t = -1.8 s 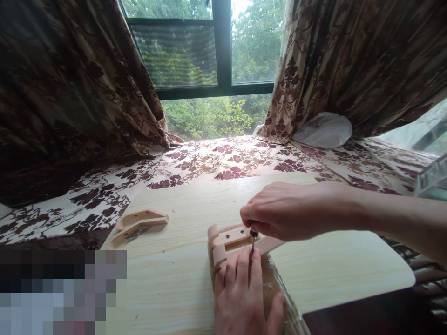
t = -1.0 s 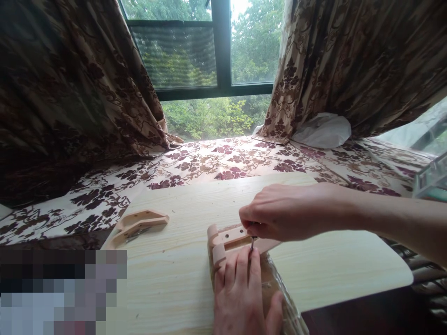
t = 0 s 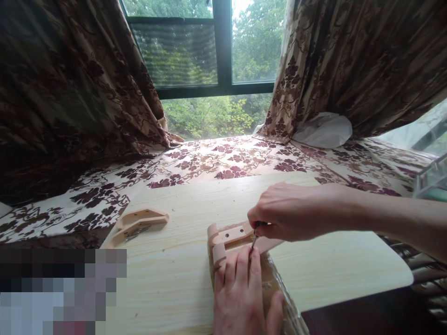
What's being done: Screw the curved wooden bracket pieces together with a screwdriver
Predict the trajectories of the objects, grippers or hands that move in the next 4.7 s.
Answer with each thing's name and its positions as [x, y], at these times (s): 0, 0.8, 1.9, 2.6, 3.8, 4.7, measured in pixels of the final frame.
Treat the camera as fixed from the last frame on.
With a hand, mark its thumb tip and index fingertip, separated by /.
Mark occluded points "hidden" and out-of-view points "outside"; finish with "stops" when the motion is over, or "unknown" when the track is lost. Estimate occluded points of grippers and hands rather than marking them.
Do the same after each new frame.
small black-handled screwdriver: [256, 234] [256, 233] [256, 231] [252, 235] [243, 205] [243, 205]
wooden board with curved brackets attached: [245, 249] [245, 249] [245, 249] [245, 249] [245, 249] [235, 225]
left hand: [277, 288]/[258, 251] [276, 288]/[257, 250] [276, 291]/[257, 250] [276, 292]/[258, 251] [221, 223]/[219, 217] [222, 234]/[220, 224]
right hand: [262, 228]/[266, 233] [265, 227]/[265, 232] [262, 226]/[265, 229] [262, 228]/[265, 234] [235, 192]/[240, 195] [237, 196]/[246, 201]

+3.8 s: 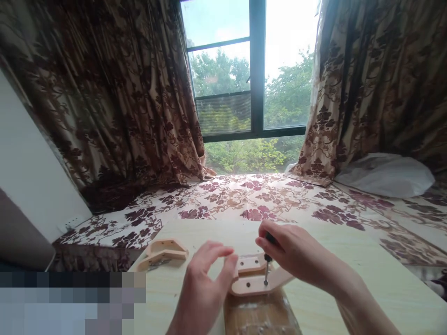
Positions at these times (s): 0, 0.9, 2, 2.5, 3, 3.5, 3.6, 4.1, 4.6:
small black-handled screwdriver: [268, 257] [268, 257] [268, 253] [269, 254] [271, 258] [272, 254] [274, 259] [278, 258] [278, 264]
wooden board with curved brackets attached: [256, 285] [257, 281] [257, 280] [257, 282] [259, 285] [260, 284] [263, 287] [265, 289] [268, 291]
left hand: [241, 274]/[240, 266] [242, 289]/[240, 274] [242, 285]/[237, 266] [242, 285]/[236, 265] [246, 292]/[240, 265] [242, 290]/[233, 264] [242, 292]/[234, 267] [248, 297]/[245, 277] [253, 304]/[248, 269]
right hand: [260, 239]/[265, 244] [262, 244]/[271, 253] [259, 238]/[271, 246] [259, 240]/[272, 248] [267, 247]/[273, 255] [265, 239]/[278, 247] [267, 245]/[273, 248] [268, 243]/[281, 249] [267, 252]/[274, 257]

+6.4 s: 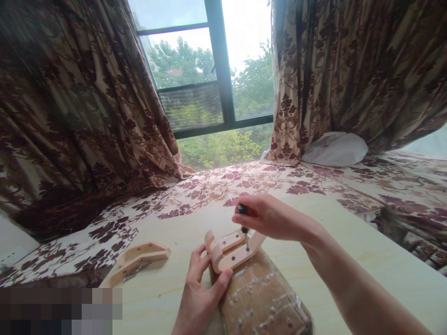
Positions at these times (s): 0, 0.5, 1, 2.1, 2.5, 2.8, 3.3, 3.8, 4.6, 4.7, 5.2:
right hand: [235, 220]/[242, 223] [234, 218]/[240, 220] [233, 220]/[241, 225] [233, 214]/[240, 219] [236, 218]/[238, 223] [236, 218]/[238, 219] [234, 215]/[239, 219] [237, 210]/[239, 213] [235, 219]/[234, 222] [236, 212]/[238, 217] [237, 218]/[240, 221]

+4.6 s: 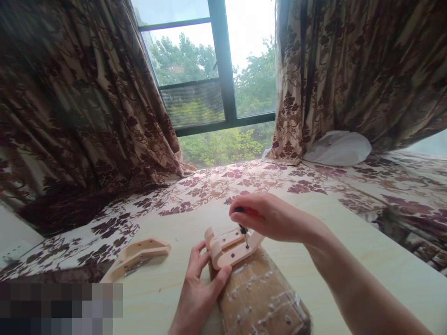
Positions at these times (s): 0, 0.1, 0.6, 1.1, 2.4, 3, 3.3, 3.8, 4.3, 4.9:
left hand: [226, 265]/[223, 251] [226, 264]/[223, 249] [227, 264]/[224, 250] [226, 265]/[222, 251] [226, 264]/[222, 250] [226, 265]/[223, 250] [226, 264]/[224, 249] [226, 265]/[223, 250] [226, 262]/[222, 245] [263, 287]/[255, 257]
right hand: [235, 216]/[234, 220] [235, 210]/[238, 215] [236, 216]/[239, 219] [234, 213]/[239, 217] [237, 213]/[243, 216] [237, 216]/[240, 217] [237, 212]/[238, 218] [236, 215]/[241, 222] [239, 219]/[242, 218] [239, 223]/[239, 224]

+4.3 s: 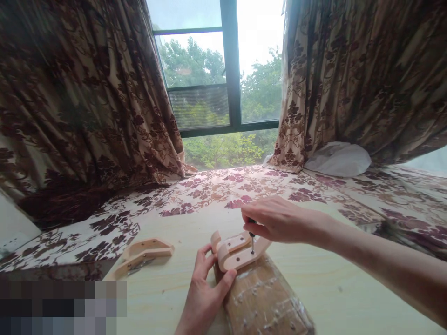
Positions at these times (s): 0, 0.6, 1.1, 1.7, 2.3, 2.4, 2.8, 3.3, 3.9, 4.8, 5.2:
small black-handled screwdriver: [251, 233] [251, 238] [261, 255] [255, 253] [258, 250] [258, 251] [258, 249] [258, 251] [257, 249] [257, 252] [259, 253]
wooden board with curved brackets attached: [246, 260] [246, 266] [250, 278] stops
left hand: [233, 266]/[228, 248] [269, 292]/[262, 262] [279, 328]/[263, 269] [285, 326]/[265, 272] [284, 327]/[265, 272] [286, 328]/[265, 273] [287, 325]/[266, 276] [297, 325]/[265, 275] [293, 325]/[265, 275] [289, 322]/[266, 276] [289, 320]/[265, 275]
right hand: [248, 224]/[251, 223] [248, 228]/[247, 228] [268, 247]/[267, 251] [252, 246]/[255, 243] [254, 243]/[252, 238] [256, 242]/[254, 241] [252, 239]/[256, 236] [254, 241]/[258, 240] [249, 239]/[256, 236] [254, 243]/[260, 242] [256, 244]/[262, 246]

